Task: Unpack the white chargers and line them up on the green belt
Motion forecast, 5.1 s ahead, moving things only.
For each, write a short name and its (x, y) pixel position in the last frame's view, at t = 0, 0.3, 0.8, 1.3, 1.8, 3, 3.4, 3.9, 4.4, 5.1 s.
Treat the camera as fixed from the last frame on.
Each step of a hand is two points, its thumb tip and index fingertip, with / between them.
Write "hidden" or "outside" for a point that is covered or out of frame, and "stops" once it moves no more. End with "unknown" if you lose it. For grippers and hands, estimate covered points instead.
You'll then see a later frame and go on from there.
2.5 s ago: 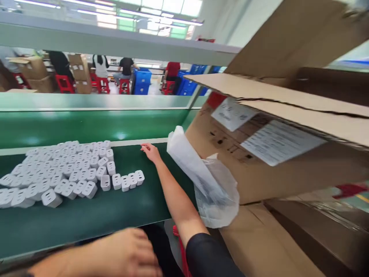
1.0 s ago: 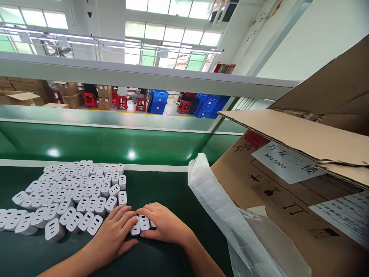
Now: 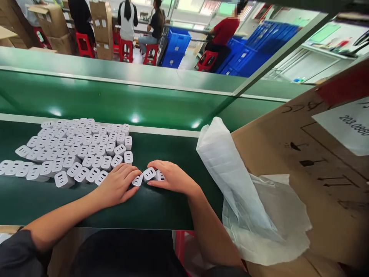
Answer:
white USB charger: (159, 175) (160, 178) (159, 179) (160, 179) (167, 196) hidden (156, 186) (158, 183) (160, 185) (161, 184)
white USB charger: (149, 174) (149, 178) (147, 183) (146, 184) (146, 184) (146, 184) (146, 184) (146, 184) (150, 185) (151, 184)
white USB charger: hidden hidden hidden hidden hidden (137, 191) (139, 185) (120, 170) (125, 178) (124, 185)
left hand: (137, 186)/(141, 176) (137, 186)/(141, 175) (138, 186)/(141, 173) (137, 189)/(142, 172) (125, 187)/(135, 170) (133, 174)/(132, 181) (134, 193)/(142, 174) (122, 174)/(123, 165) (128, 179)/(129, 172) (127, 193)/(137, 171)
right hand: (148, 183)/(147, 171) (151, 183)/(149, 176) (151, 186)/(142, 173) (161, 187)/(155, 175) (155, 184)/(158, 181) (136, 195)/(133, 181) (140, 189)/(141, 167) (151, 187)/(143, 168) (153, 197)/(143, 173) (154, 194)/(144, 174)

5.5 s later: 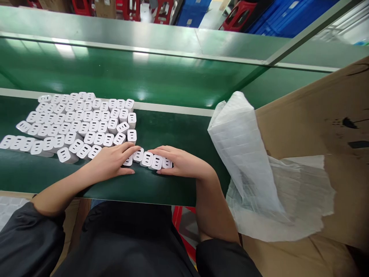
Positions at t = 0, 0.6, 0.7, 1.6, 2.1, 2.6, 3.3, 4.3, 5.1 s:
white USB charger: (147, 158) (147, 161) (147, 161) (146, 166) stops
white USB charger: (138, 155) (137, 160) (137, 161) (138, 161) (137, 162) (192, 142) (195, 144) stops
white USB charger: (128, 160) (127, 161) (127, 161) (128, 162) (128, 162) (134, 161) (128, 174) stops
left hand: (133, 167)/(139, 149) (129, 166)/(139, 151) (129, 166)/(139, 152) (134, 169)/(140, 151) (133, 169)/(140, 145) (140, 169)/(143, 149) (103, 121)/(104, 129) (79, 159)/(80, 148) (101, 181)/(92, 158)
right hand: (157, 172)/(147, 153) (158, 171)/(147, 155) (158, 172)/(147, 155) (161, 178)/(151, 152) (136, 168)/(134, 158) (190, 142)/(190, 133) (151, 149)/(147, 145) (105, 164)/(99, 158) (123, 175)/(115, 161)

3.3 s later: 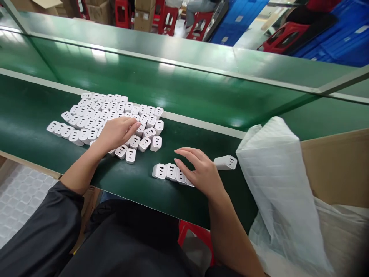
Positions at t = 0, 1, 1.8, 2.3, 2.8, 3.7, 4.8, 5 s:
white USB charger: hidden hidden (118, 167) (118, 169) (119, 169) (137, 169) (132, 174) (132, 175)
white USB charger: hidden hidden (127, 170) (128, 170) (128, 171) (142, 174) stops
white USB charger: hidden hidden (137, 168) (137, 168) (162, 163) (203, 153) stops
white USB charger: hidden hidden (147, 169) (147, 171) (172, 167) (215, 160) stops
left hand: (139, 123)/(134, 130) (107, 153)/(109, 143) (122, 177)/(119, 154) (126, 176)/(126, 154) (123, 178)/(121, 150) (122, 175)/(121, 149) (131, 176)/(126, 154) (102, 154)/(94, 142)
right hand: (178, 158)/(173, 153) (130, 162)/(124, 155) (145, 177)/(139, 162) (145, 176)/(140, 163) (126, 181)/(122, 159) (201, 157)/(203, 144) (164, 186)/(161, 164) (171, 175)/(167, 157)

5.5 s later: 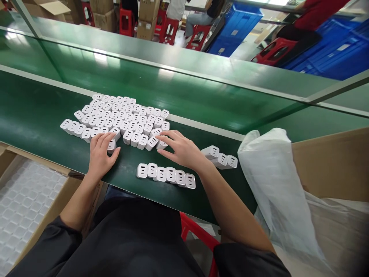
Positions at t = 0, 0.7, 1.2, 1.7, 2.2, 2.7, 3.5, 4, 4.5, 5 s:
white USB charger: (128, 136) (129, 138) (131, 141) (129, 150) (134, 153) (144, 153) stops
white USB charger: (135, 139) (135, 139) (139, 142) (138, 150) (142, 151) (153, 153) stops
white USB charger: (143, 142) (143, 142) (147, 144) (146, 150) (151, 152) (162, 154) (162, 154) (162, 156) (173, 158) (200, 146)
white USB charger: (152, 143) (152, 144) (154, 147) (157, 150) (160, 152) (167, 142) stops
left hand: (117, 146)/(116, 134) (128, 146)/(129, 132) (130, 147)/(133, 133) (128, 155)/(131, 141) (138, 158)/(146, 143) (154, 140)/(159, 136) (154, 134)/(158, 136) (149, 122)/(158, 137) (147, 119)/(157, 137) (148, 122)/(156, 138)
right hand: (160, 149)/(156, 138) (152, 147)/(144, 138) (138, 151)/(139, 134) (145, 159)/(139, 143) (154, 157)/(145, 145) (172, 151)/(164, 141) (164, 159)/(162, 150) (162, 160)/(161, 147) (175, 158)/(173, 148) (191, 145)/(189, 133)

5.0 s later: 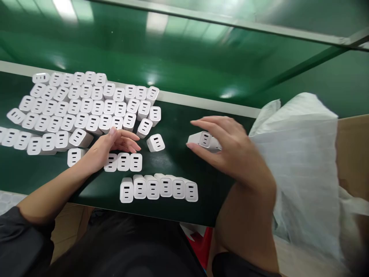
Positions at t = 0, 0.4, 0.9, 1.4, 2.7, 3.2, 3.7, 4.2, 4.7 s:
white USB charger: (111, 162) (111, 162) (111, 164) hidden (84, 188) stops
white USB charger: (123, 162) (123, 162) (123, 162) (124, 164) (98, 191) stops
white USB charger: (136, 162) (136, 162) (135, 162) (135, 163) (112, 190) stops
white USB charger: (200, 140) (208, 143) stops
white USB charger: (156, 143) (155, 153) (196, 137) stops
white USB charger: (76, 157) (76, 157) (76, 157) (76, 157) (80, 161) (96, 152) (139, 161) (143, 160) (144, 158)
white USB charger: (80, 138) (80, 138) (80, 138) (80, 138) (80, 138) (89, 142) (127, 155) (130, 158) (130, 157)
left hand: (114, 124)/(137, 141) (117, 124)/(138, 141) (128, 137)/(142, 148) (136, 175)/(145, 161) (74, 168)/(79, 159) (85, 156)/(96, 149) (128, 166)/(142, 152) (129, 165)/(141, 148) (129, 167)/(141, 145)
right hand: (189, 145)/(185, 125) (160, 158)/(149, 145) (192, 140)/(192, 126) (159, 168)/(152, 160) (157, 163)/(150, 156) (157, 164)/(149, 158) (153, 168)/(141, 163) (152, 170)/(146, 163) (145, 168)/(139, 148)

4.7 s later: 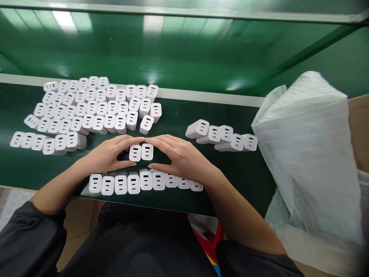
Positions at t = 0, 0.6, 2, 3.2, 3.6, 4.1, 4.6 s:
white USB charger: (148, 152) (189, 124) (191, 128) (191, 128) (191, 128) hidden hidden
white USB charger: (135, 152) (95, 158) (83, 183) stops
white USB charger: (146, 124) (146, 124) (137, 152) (139, 151) (138, 152) (62, 164) (74, 178)
white USB charger: (156, 112) (156, 112) (150, 153) (177, 127) (179, 128) (178, 131) (173, 135)
left hand: (134, 161)/(144, 140) (96, 167)/(111, 146) (109, 170)/(113, 145) (127, 163)/(139, 139) (134, 163)/(141, 141) (63, 181)/(67, 156) (59, 186)/(66, 161)
right hand: (149, 161)/(142, 143) (181, 128)/(178, 110) (149, 163)/(138, 138) (176, 133)/(173, 118) (181, 129)/(177, 114) (182, 130)/(174, 119) (175, 132)/(169, 121)

